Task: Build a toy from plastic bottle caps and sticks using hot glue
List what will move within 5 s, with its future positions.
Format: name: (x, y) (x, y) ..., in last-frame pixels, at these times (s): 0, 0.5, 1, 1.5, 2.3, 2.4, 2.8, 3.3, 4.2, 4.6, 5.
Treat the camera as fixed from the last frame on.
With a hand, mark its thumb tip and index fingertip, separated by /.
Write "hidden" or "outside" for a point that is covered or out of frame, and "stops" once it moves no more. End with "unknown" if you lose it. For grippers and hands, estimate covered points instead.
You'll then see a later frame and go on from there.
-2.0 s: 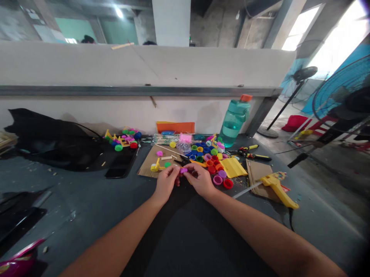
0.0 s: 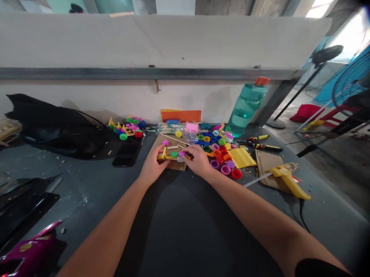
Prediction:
small purple plastic piece on a yellow and black stem: (182, 154) (183, 155) (183, 155) (182, 154) (182, 155) (182, 154) (187, 149) (205, 174) (196, 168) stops
left hand: (169, 161)/(165, 145) (168, 160)/(166, 145) (168, 160)/(166, 145) (167, 160)/(166, 145) (168, 159)/(166, 145) (170, 161)/(166, 145) (165, 155)/(166, 149) (204, 172)/(204, 174) (195, 168)/(198, 166) stops
right hand: (183, 155)/(180, 153) (183, 156)/(180, 153) (183, 156)/(179, 153) (182, 156)/(180, 154) (183, 157)/(179, 154) (184, 156)/(181, 153) (190, 152)/(187, 148) (205, 176)/(203, 172) (197, 186)/(195, 166) stops

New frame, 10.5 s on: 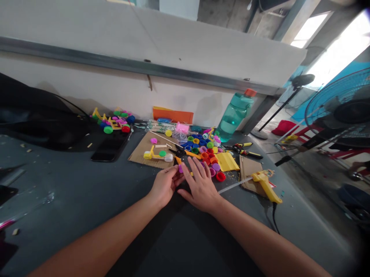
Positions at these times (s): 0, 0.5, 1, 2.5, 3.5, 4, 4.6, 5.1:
small purple plastic piece on a yellow and black stem: (181, 169) (180, 168) (180, 168) (182, 167) (189, 171) stops
left hand: (180, 167)/(182, 166) (174, 165)/(180, 165) (174, 165)/(180, 165) (178, 166)/(181, 164) (186, 169)/(189, 171) stops
right hand: (179, 190)/(182, 165) (179, 191)/(180, 166) (180, 191)/(180, 166) (180, 191)/(179, 167) (192, 174)/(192, 171) stops

